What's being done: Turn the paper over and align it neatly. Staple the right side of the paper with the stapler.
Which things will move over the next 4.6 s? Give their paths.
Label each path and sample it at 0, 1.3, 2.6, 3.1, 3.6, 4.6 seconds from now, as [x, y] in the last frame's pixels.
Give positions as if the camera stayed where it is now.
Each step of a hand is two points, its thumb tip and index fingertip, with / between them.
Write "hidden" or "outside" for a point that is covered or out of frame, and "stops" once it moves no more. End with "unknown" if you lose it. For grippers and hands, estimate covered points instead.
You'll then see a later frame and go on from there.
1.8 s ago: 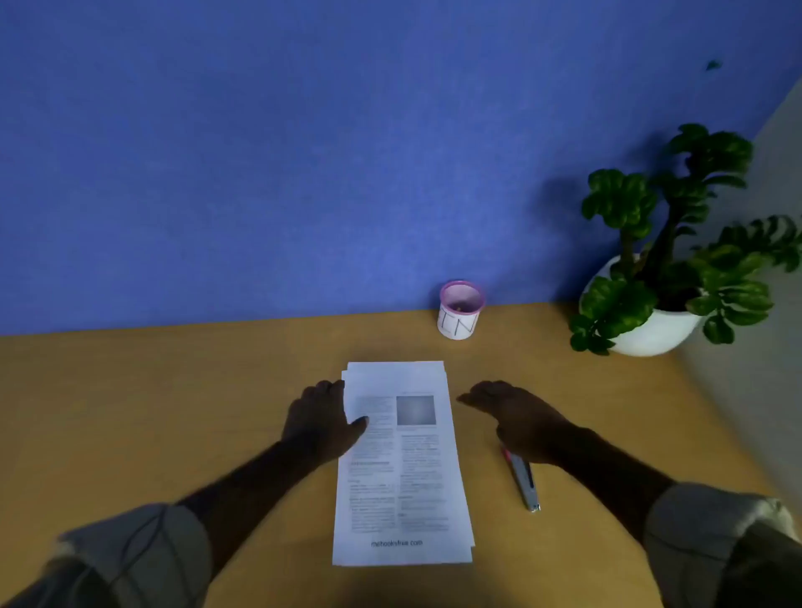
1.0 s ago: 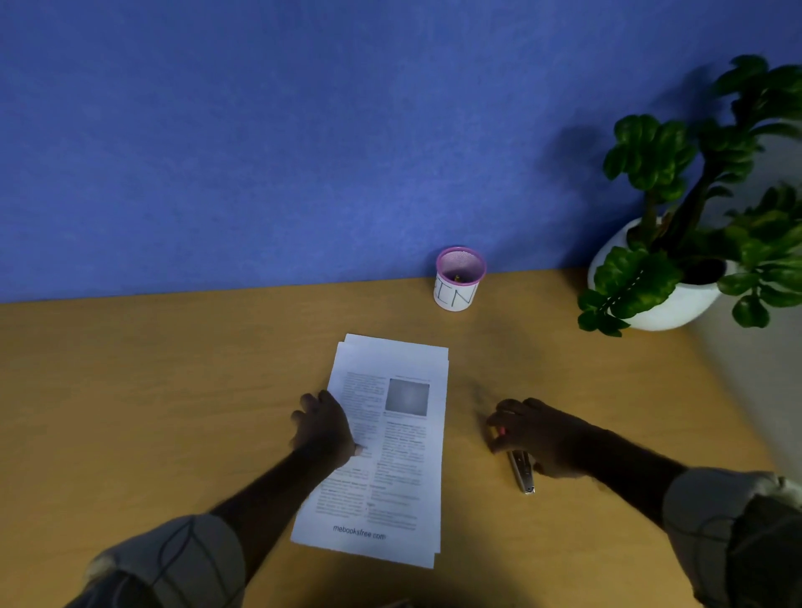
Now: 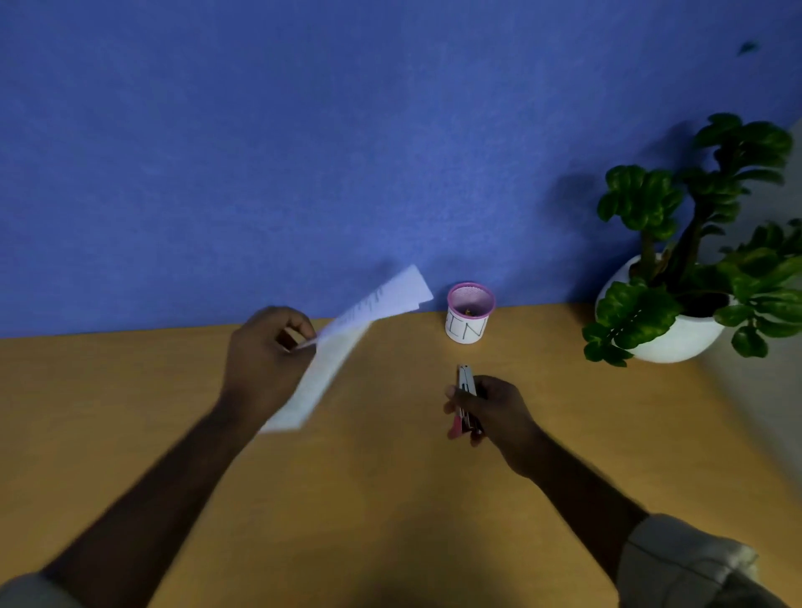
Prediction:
stack of printed paper sheets: [345, 336] [375, 430] stops
small metal and pink stapler: [465, 401] [457, 462] [456, 462] stops
left hand: [306, 345]/[310, 339] [438, 475]/[439, 435] [448, 480]/[446, 436] stops
right hand: [448, 388]/[451, 394] [476, 471]/[467, 454] [476, 486]/[467, 465] [474, 485]/[466, 467] [467, 487]/[463, 469] [463, 479]/[462, 473]

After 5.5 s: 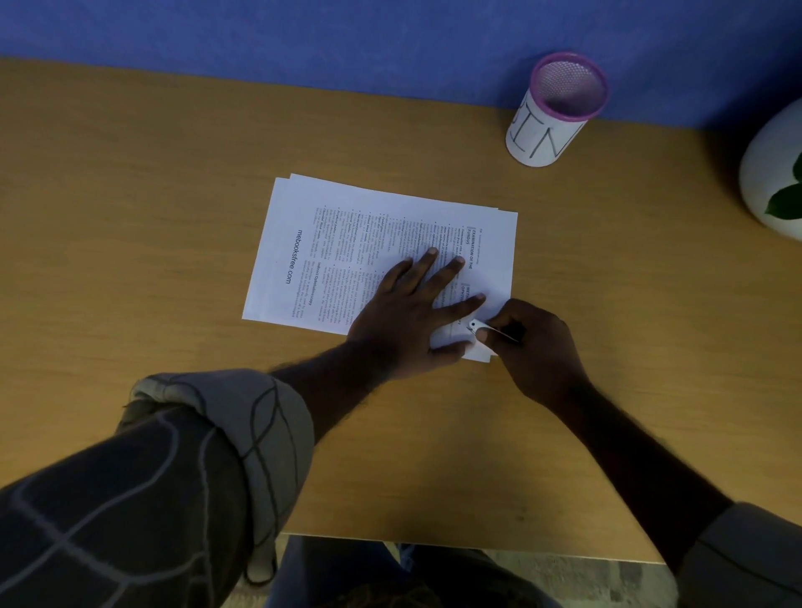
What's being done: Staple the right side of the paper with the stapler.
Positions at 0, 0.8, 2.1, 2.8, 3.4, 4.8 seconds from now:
right hand: [480, 328]/[487, 324] [488, 322]/[495, 325] [496, 351]/[490, 331] stops

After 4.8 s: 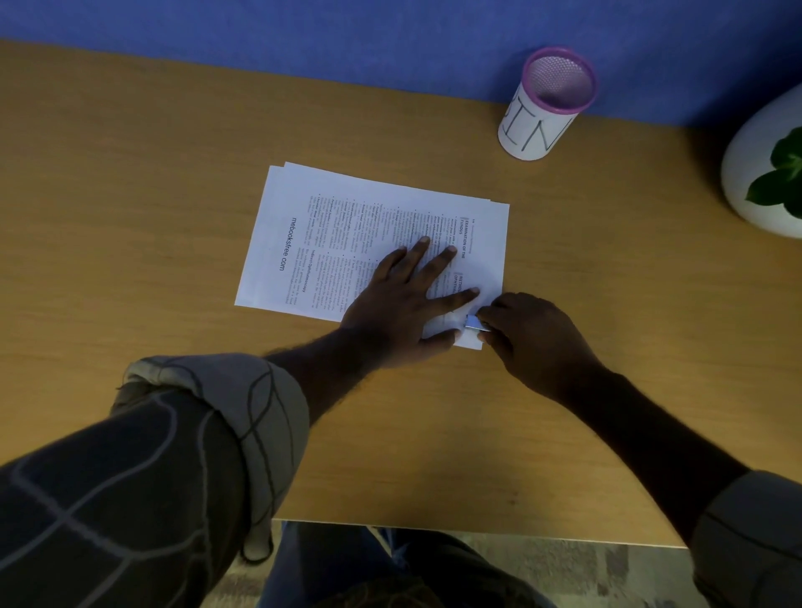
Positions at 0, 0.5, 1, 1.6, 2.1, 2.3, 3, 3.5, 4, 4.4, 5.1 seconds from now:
right hand: [487, 339]/[481, 318] [493, 335]/[478, 316] [492, 331]/[480, 310] [501, 326]/[478, 309] [498, 326]/[470, 314] [492, 328]/[468, 313] [493, 333]/[476, 315] [485, 336]/[475, 321] [489, 342]/[474, 332] [494, 341]/[481, 325] [483, 345]/[473, 332]

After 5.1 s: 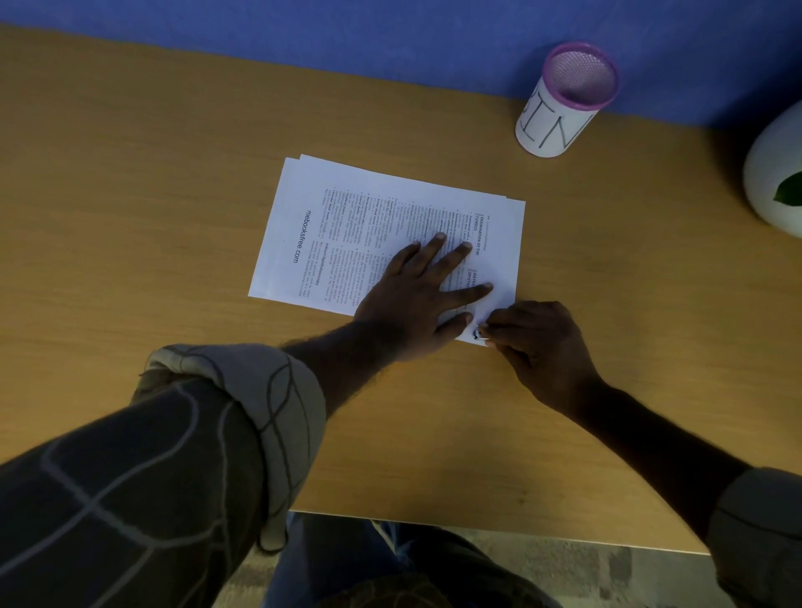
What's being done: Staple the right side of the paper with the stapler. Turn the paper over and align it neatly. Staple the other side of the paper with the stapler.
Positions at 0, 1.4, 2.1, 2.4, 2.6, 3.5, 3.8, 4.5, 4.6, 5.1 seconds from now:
stack of printed paper sheets: [388, 247] [373, 277] [443, 211] [387, 279] [367, 319] [355, 303] [354, 303] [342, 300] stops
small metal and pink stapler: [482, 333] [537, 330] [543, 331] [543, 331] [543, 331] [543, 331] [543, 331] [523, 317] [515, 323] [475, 292]
left hand: [466, 313]/[482, 279] [427, 316]/[479, 238] [468, 37]/outside [387, 190]/[370, 176] [367, 240]/[342, 233] [354, 210]/[332, 205] [426, 262]/[410, 226] [452, 315]/[449, 265] [459, 316]/[452, 266] [460, 316]/[454, 257]
right hand: [496, 343]/[486, 329] [549, 306]/[562, 265] [535, 209]/[516, 190] [491, 283]/[483, 278] [488, 306]/[493, 310] [466, 330]/[460, 331] [469, 314]/[494, 358] [521, 321]/[532, 321] [510, 323]/[521, 323] [486, 300]/[483, 287]

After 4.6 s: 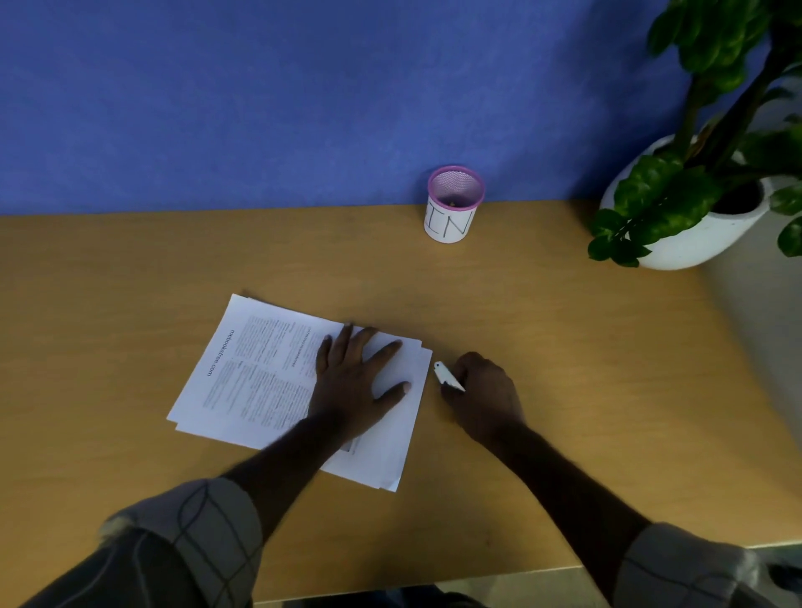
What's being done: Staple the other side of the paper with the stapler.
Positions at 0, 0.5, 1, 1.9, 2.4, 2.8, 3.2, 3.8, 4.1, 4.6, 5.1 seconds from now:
small metal and pink stapler: [451, 380] [413, 359] [409, 356] [414, 357] [408, 359] [431, 355] [424, 362] [414, 354] [410, 353] [408, 355] [410, 363]
right hand: [445, 381]/[453, 379] [422, 365]/[418, 354] [419, 372]/[415, 360] [412, 360]/[410, 349] [416, 367]/[412, 351] [431, 358]/[424, 347] [417, 362]/[415, 355] [412, 352]/[414, 349] [414, 362]/[413, 349] [417, 362]/[413, 344] [422, 370]/[416, 354]

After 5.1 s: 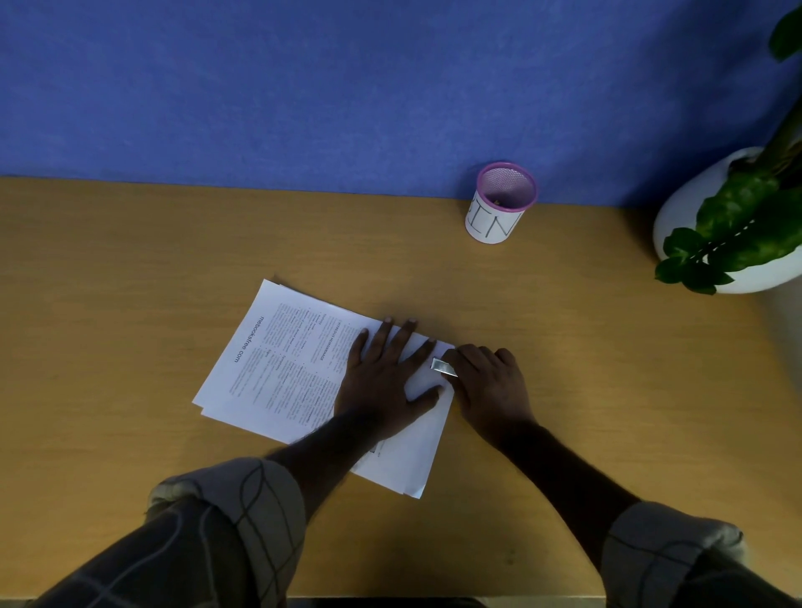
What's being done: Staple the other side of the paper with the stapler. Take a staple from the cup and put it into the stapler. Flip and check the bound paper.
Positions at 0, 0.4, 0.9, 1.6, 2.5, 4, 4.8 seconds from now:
stack of printed paper sheets: [328, 384] [327, 383] [328, 384] [328, 384] [328, 384] [341, 451] [357, 451]
small metal and pink stapler: [445, 369] [454, 375] hidden hidden [491, 369] stops
left hand: [437, 387]/[427, 337] [437, 386]/[426, 336] [437, 386]/[413, 327] [436, 386]/[415, 329] [437, 386]/[412, 331] [393, 413]/[361, 340] [379, 357]/[366, 343]
right hand: [454, 376]/[450, 358] [459, 381]/[457, 365] [464, 353]/[462, 344] [442, 358]/[444, 354] [519, 202]/[513, 206] [494, 347]/[495, 335] [476, 367]/[510, 323]

